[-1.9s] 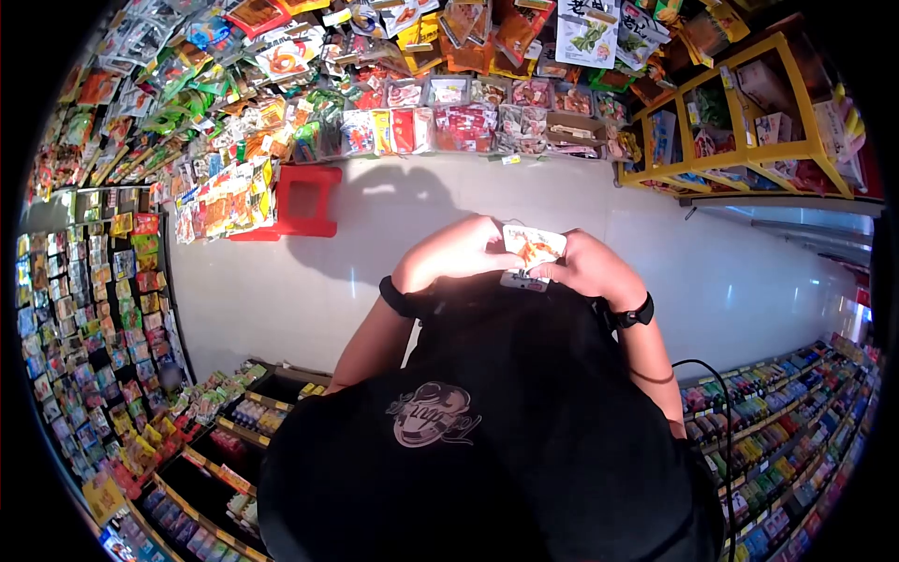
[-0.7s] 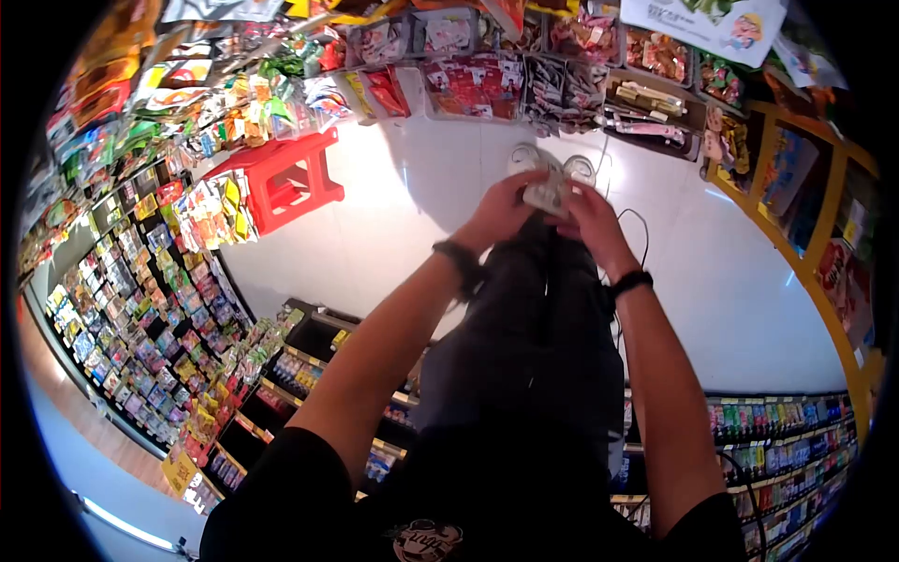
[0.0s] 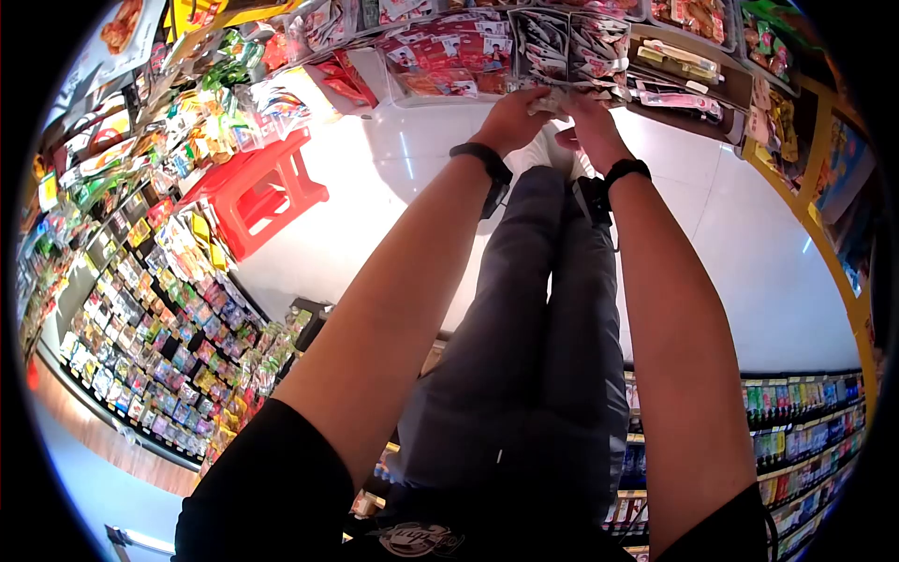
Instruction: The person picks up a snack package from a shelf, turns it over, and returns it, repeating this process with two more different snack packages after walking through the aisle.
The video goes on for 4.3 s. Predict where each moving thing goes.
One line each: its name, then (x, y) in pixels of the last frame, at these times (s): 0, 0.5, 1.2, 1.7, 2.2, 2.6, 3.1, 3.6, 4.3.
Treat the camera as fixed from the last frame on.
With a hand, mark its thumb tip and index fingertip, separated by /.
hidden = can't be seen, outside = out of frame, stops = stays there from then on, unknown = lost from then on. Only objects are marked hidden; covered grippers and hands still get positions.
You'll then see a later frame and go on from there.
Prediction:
left hand: (553, 114)/(551, 91) (519, 101)/(517, 98) (491, 148)/(487, 128) (388, 338)/(389, 334) (470, 437)/(474, 430) (518, 440)/(524, 439) (485, 447)/(489, 442) (425, 447)/(431, 443) (372, 426)/(376, 422)
right hand: (567, 105)/(562, 98) (603, 151)/(588, 159) (630, 260)/(626, 263) (629, 352)/(632, 341) (688, 409)/(687, 395) (579, 425)/(591, 404) (412, 440)/(419, 428) (408, 409)/(420, 399) (273, 364)/(279, 357)

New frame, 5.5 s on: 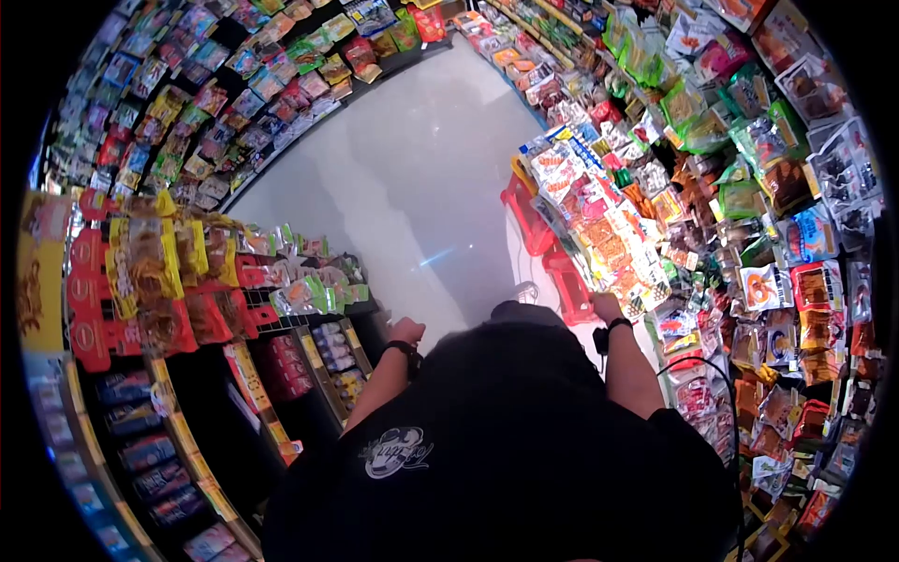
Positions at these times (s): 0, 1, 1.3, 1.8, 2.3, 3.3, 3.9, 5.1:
bunch of white sausage snack packets: (555, 170) (555, 170) (556, 171) (556, 178) (558, 176) (548, 146) (546, 197) (481, 458)
left hand: (421, 327)/(417, 335) (527, 156)/(525, 157) (555, 156)/(551, 146) (551, 159)/(552, 153) (553, 164)/(550, 150) (538, 130)/(546, 122) (539, 156)/(561, 157) (495, 447)/(495, 434)
right hand: (587, 297)/(588, 299) (577, 264)/(573, 269) (559, 185)/(570, 188) (555, 174)/(559, 189) (551, 171)/(551, 181) (540, 148)/(544, 151) (537, 188)/(559, 204) (468, 457)/(482, 468)

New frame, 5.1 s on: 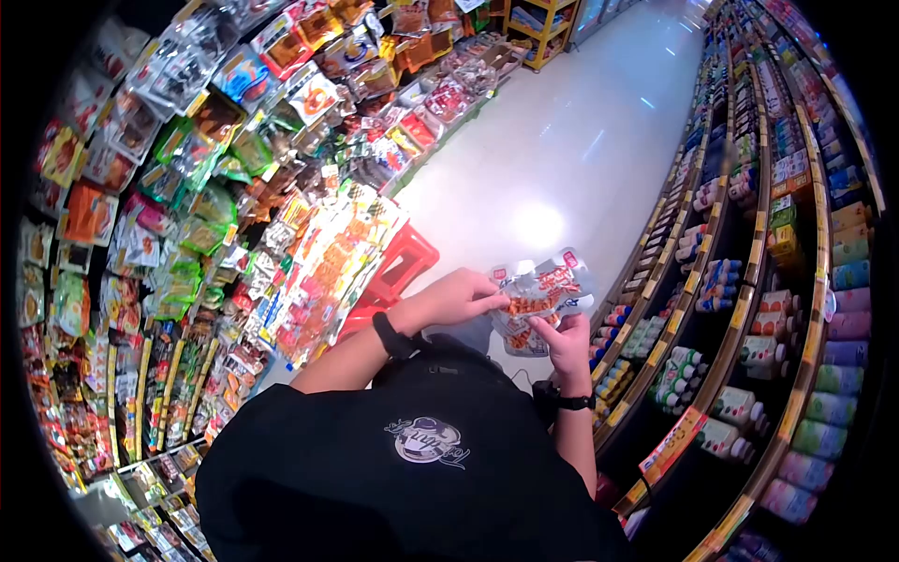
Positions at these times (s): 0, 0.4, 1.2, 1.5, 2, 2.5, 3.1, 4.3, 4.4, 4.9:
bunch of white sausage snack packets: (539, 299) (617, 196) (690, 128) (672, 113) (645, 60) (620, 22) outside outside (526, 3) (514, 7)
left hand: (504, 301)/(496, 305) (587, 196)/(584, 196) (681, 123)/(674, 108) (662, 108)/(657, 109) (632, 53)/(631, 54) (607, 20)/(605, 18) outside outside outside/(519, 1) (511, 1)/(508, 3)
right hand: (534, 320)/(542, 296) (617, 211)/(621, 198) (690, 132)/(687, 120) (678, 118)/(668, 105) (651, 63)/(643, 59) (630, 26)/(624, 22) outside (535, 1)/(530, 3) (531, 4)/(528, 6) (520, 9)/(518, 12)

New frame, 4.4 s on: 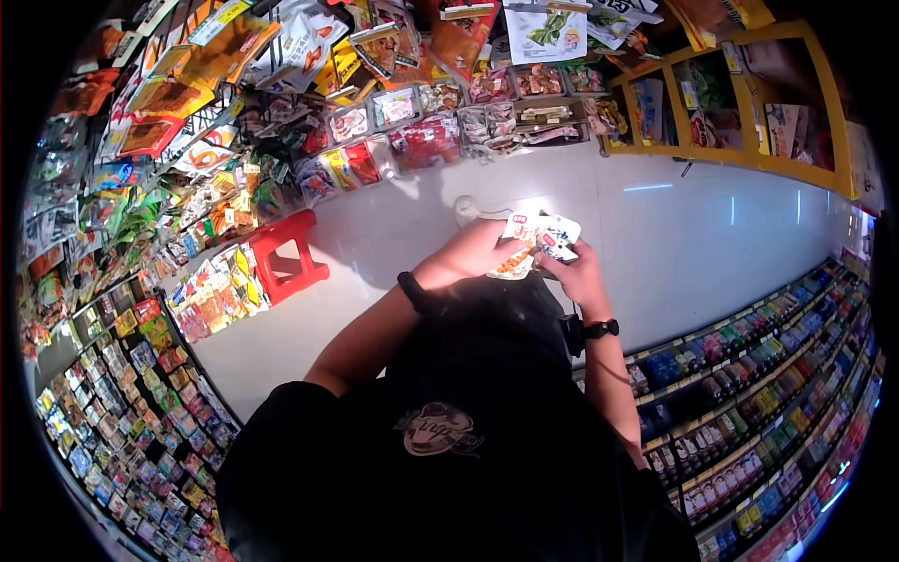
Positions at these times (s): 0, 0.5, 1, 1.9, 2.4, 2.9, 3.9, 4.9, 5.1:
bunch of white sausage snack packets: (534, 244) (526, 206) (524, 171) (556, 195) (518, 162) (482, 136) (483, 140) hidden hidden
left hand: (525, 245)/(529, 228) (524, 203)/(523, 190) (522, 162)/(516, 159) (508, 146)/(505, 142) (506, 167)/(506, 148) (482, 146)/(474, 138) (478, 145)/(470, 139) (414, 278)/(411, 273) (423, 316)/(423, 315)
right hand: (541, 254)/(546, 236) (533, 218)/(536, 207) (520, 176)/(522, 170) (552, 198)/(555, 195) (515, 171)/(520, 166) (485, 140)/(484, 129) (491, 139)/(494, 141) (556, 224)/(555, 227) (575, 193)/(567, 194)

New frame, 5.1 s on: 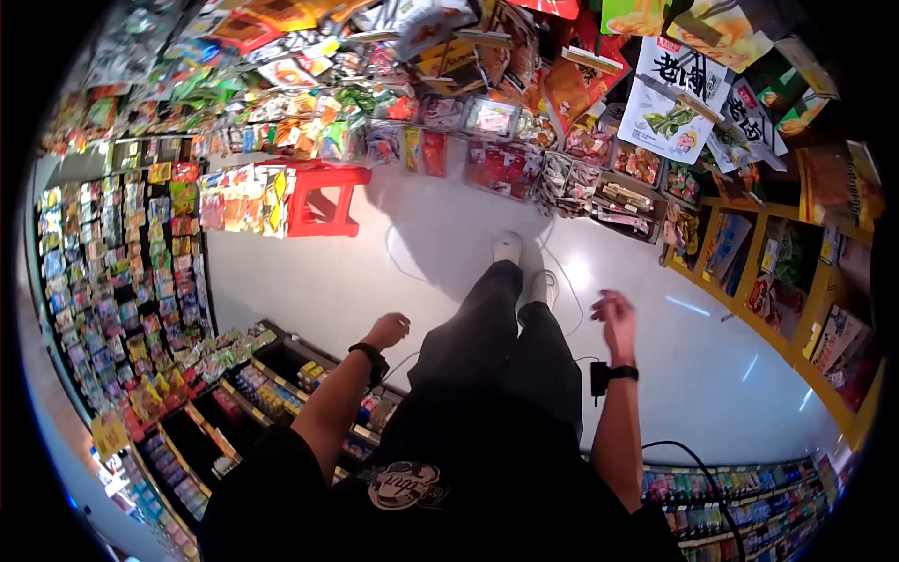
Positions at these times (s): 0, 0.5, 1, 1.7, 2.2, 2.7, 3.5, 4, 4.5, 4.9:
left hand: (408, 329)/(408, 327) (426, 390)/(427, 391) (462, 444)/(465, 441) (416, 470)/(417, 466) outside outside (233, 410)/(232, 409) (255, 367)/(260, 368) (219, 312)/(223, 312) (224, 283)/(227, 283)

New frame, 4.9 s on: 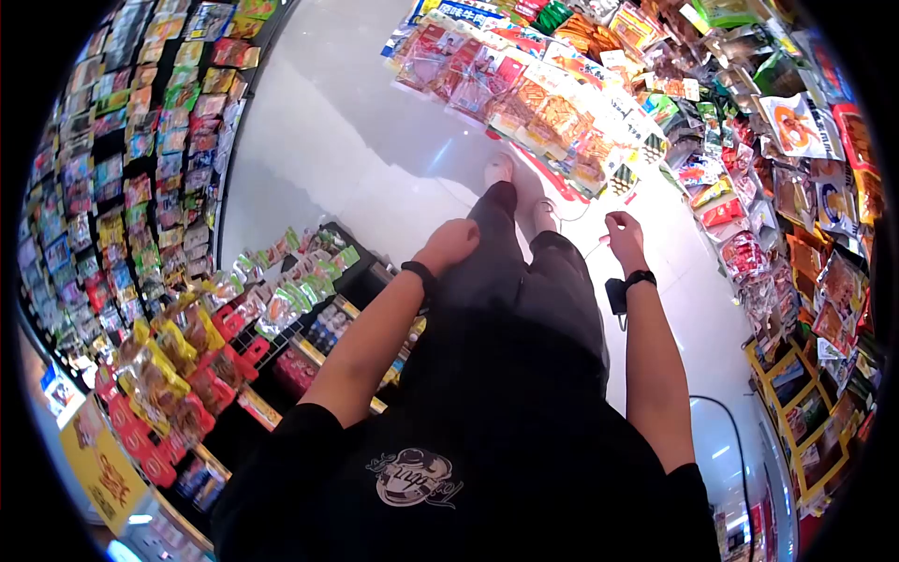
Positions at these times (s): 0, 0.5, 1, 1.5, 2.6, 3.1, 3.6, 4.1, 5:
red snack package: (486, 83) (486, 83) (486, 83) (485, 83) (470, 115) (467, 136) (559, 292) (611, 432) (703, 454)
left hand: (474, 238)/(474, 236) (438, 147)/(439, 147) (479, 92)/(479, 88) (450, 85)/(443, 67) (422, 127)/(428, 123) (392, 174)/(396, 163) (480, 337)/(482, 315) (581, 465)/(591, 448) (707, 464)/(709, 455)
right hand: (607, 218)/(607, 216) (583, 189)/(584, 190) (578, 144)/(577, 146) (493, 105)/(501, 109) (467, 119)/(464, 122) (448, 171)/(452, 171) (526, 338)/(529, 328) (591, 469)/(593, 459) (702, 486)/(700, 482)

